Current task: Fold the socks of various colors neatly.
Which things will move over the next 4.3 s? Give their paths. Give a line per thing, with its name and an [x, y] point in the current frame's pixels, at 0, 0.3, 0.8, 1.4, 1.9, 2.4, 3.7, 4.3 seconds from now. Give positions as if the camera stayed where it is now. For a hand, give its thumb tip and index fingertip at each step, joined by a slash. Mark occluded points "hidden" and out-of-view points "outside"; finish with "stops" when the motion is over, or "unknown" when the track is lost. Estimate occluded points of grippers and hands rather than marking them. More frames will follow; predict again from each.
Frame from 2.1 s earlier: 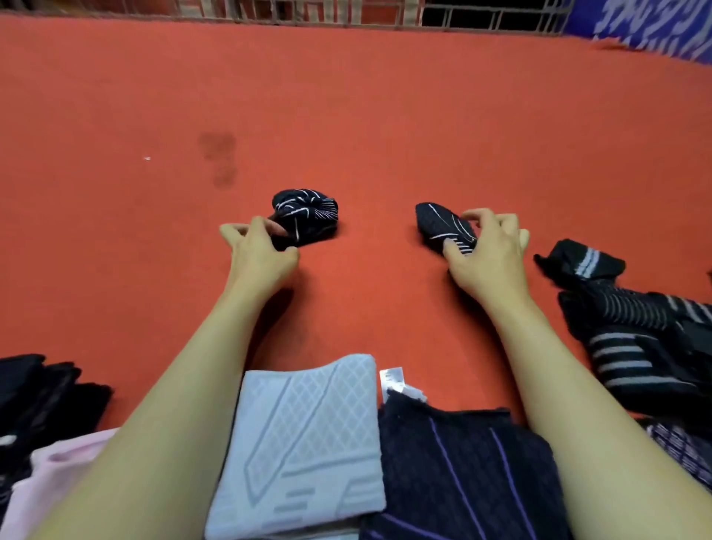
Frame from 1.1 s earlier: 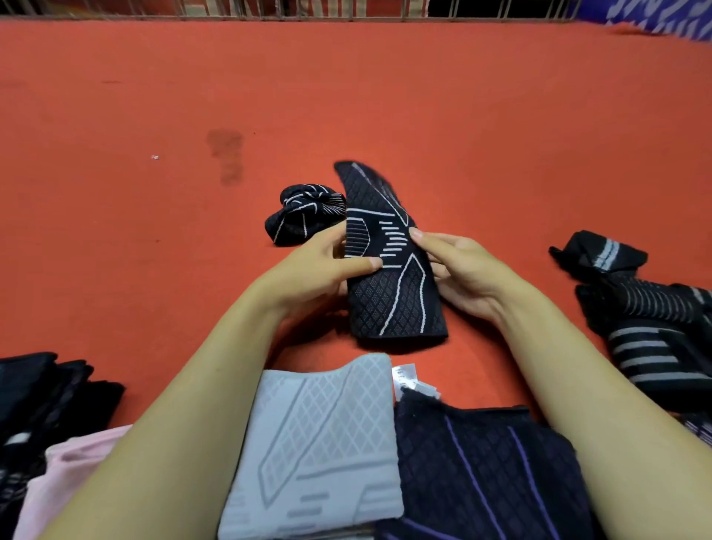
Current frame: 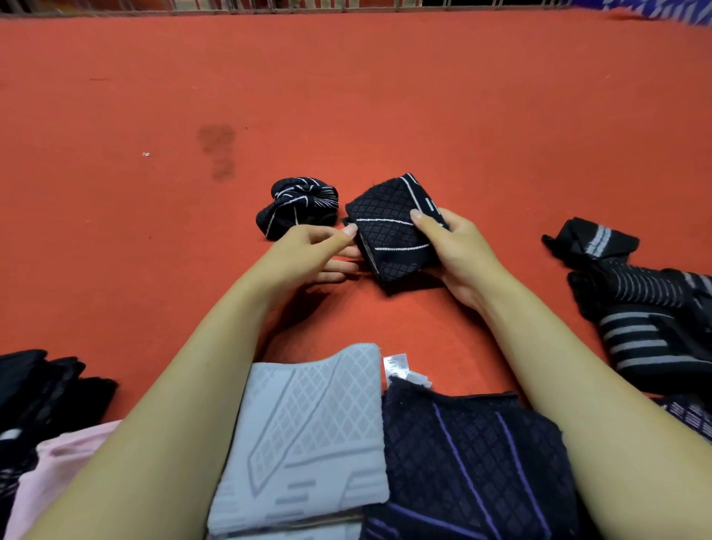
black sock with white lines: [394, 227] [390, 234] [388, 251] [377, 207] [214, 286] [38, 285] outside outside
left hand: [355, 230]/[358, 246] [354, 222]/[364, 242] [354, 249]/[364, 242] [333, 217]/[344, 205] [111, 241]/[174, 274] outside outside outside
right hand: [409, 214]/[402, 215] [421, 210]/[395, 221] [407, 212]/[406, 235] [385, 154]/[387, 183] [217, 191]/[208, 211] [60, 304]/[81, 302] [7, 376]/outside outside

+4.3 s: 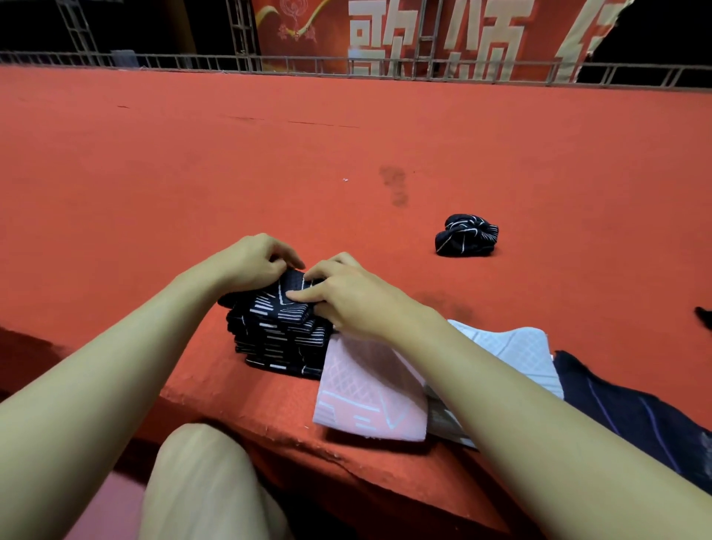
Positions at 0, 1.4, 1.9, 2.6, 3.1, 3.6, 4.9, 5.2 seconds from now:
black sock with white lines: [278, 295] [279, 276] stops
black sock with white lines: [466, 236] [467, 235] [435, 240] [461, 241] [458, 228] [460, 237] [466, 233] [456, 275]
left hand: [276, 261]/[304, 270] [437, 268]/[443, 238] [435, 218]/[442, 233] [421, 223]/[415, 221] [436, 209]/[439, 215] [439, 209]/[445, 230] [421, 201]/[417, 213] [427, 244]/[424, 242]
right hand: [313, 303]/[284, 288] [469, 271]/[462, 256] [471, 239]/[458, 236] [472, 228]/[460, 237] [485, 223]/[474, 223] [518, 218]/[513, 225] [526, 202]/[518, 214] [497, 240]/[511, 246]

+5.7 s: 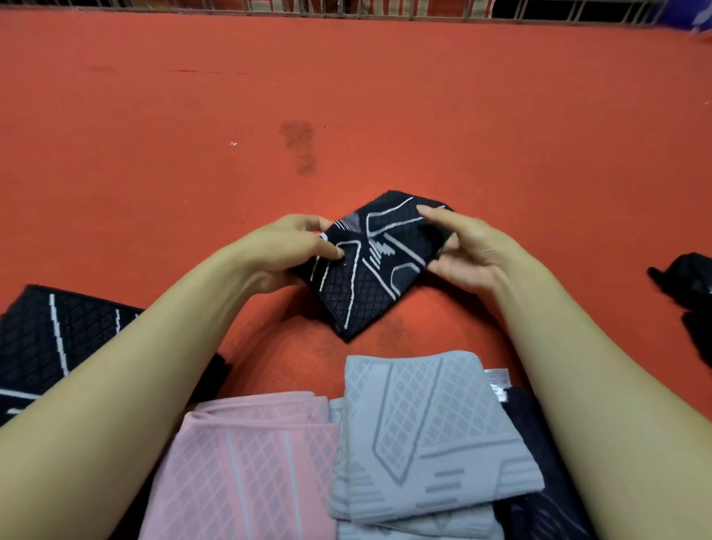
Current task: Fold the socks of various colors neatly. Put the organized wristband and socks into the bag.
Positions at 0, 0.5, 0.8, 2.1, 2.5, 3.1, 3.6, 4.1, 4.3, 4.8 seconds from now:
black sock with white lines: [373, 258] [359, 255] [361, 255] [131, 250] outside outside outside hidden hidden hidden
left hand: [338, 258]/[347, 243] [342, 220]/[349, 198] [336, 202]/[346, 200] [96, 163]/[89, 147] outside outside [357, 298]/[407, 341] outside outside outside
right hand: [413, 216]/[407, 213] [382, 234]/[376, 211] [395, 240]/[380, 226] [199, 250]/[249, 174] [128, 314]/[93, 292] [160, 375]/[71, 353] [552, 289]/[493, 283] outside outside outside

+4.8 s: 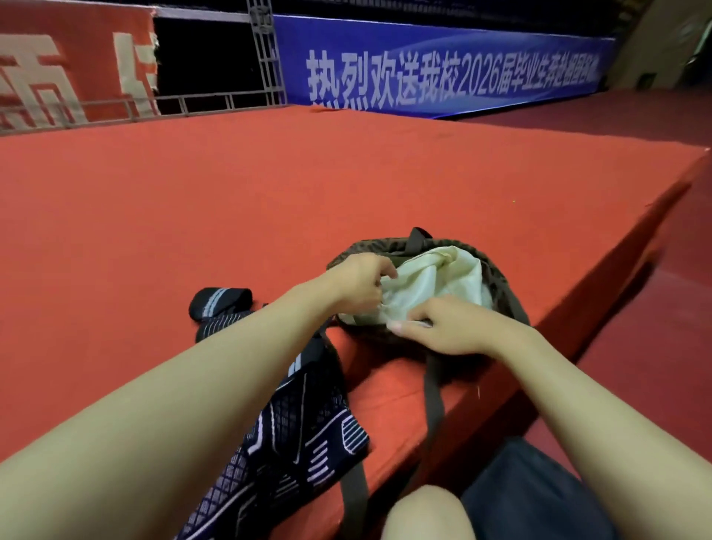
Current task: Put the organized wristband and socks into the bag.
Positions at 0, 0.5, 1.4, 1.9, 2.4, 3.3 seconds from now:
left hand: [368, 288]/[388, 278] [394, 281]/[384, 247] unknown
right hand: [392, 323]/[431, 340] [442, 309]/[439, 301] unknown

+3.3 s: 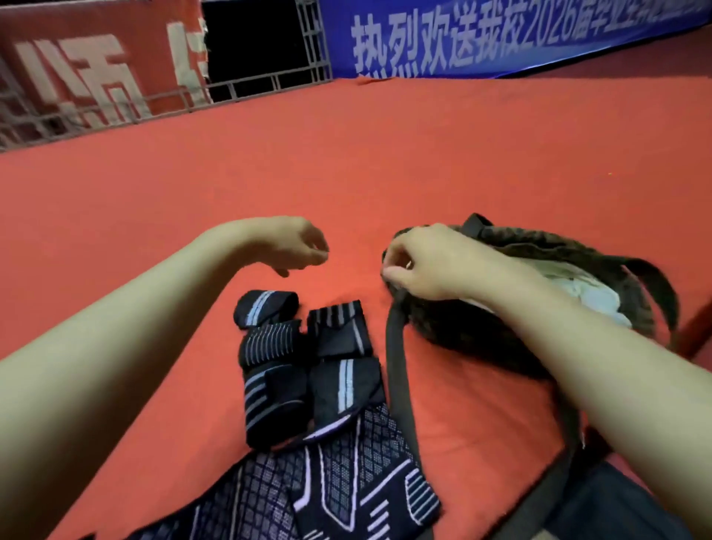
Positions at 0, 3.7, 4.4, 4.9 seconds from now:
bunch of three black striped wristbands: [271, 356] [375, 272] [383, 253] [387, 251]
bunch of two black striped wristbands: [343, 359] [494, 241] [456, 290] [468, 261]
left hand: [323, 257]/[324, 259] [367, 234]/[378, 247] [358, 235]/[376, 245] [368, 226]/[384, 239]
right hand: [387, 268]/[392, 273] [495, 218]/[495, 214] [436, 274]/[442, 291] [456, 240]/[451, 237]

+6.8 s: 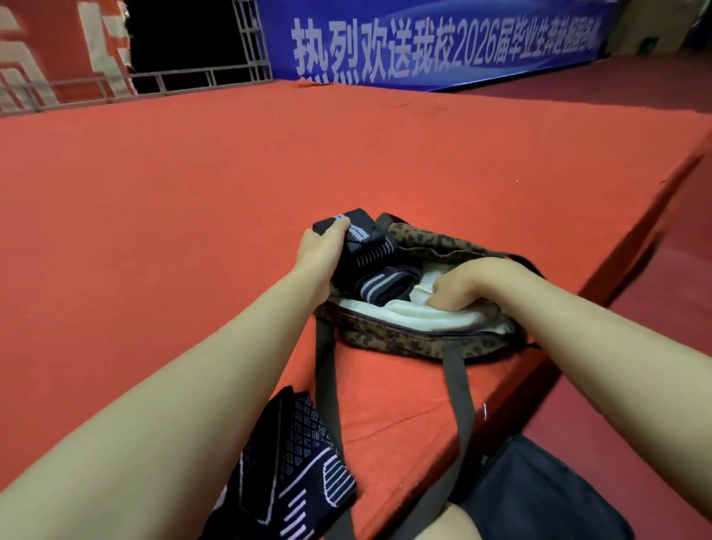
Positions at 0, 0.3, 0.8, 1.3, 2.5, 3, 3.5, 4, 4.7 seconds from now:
bunch of three black striped wristbands: [362, 251] [361, 244] [387, 240] [377, 229] [417, 245] [405, 266] [404, 263] [402, 255] [348, 281]
left hand: [348, 218]/[347, 231] [345, 213]/[348, 224] [377, 203]/[380, 223] [348, 189]/[358, 212] [411, 213]/[375, 232] [399, 297]/[388, 263] [391, 310]/[373, 254] [402, 291]/[364, 259] [243, 354]/[250, 358]
right hand: [425, 305]/[439, 303] [436, 259]/[439, 233] [398, 215]/[392, 230] [406, 224]/[418, 225] [416, 220]/[419, 231] [445, 256]/[447, 261] [439, 272]/[438, 259] [439, 274]/[441, 257] [375, 282]/[381, 277]

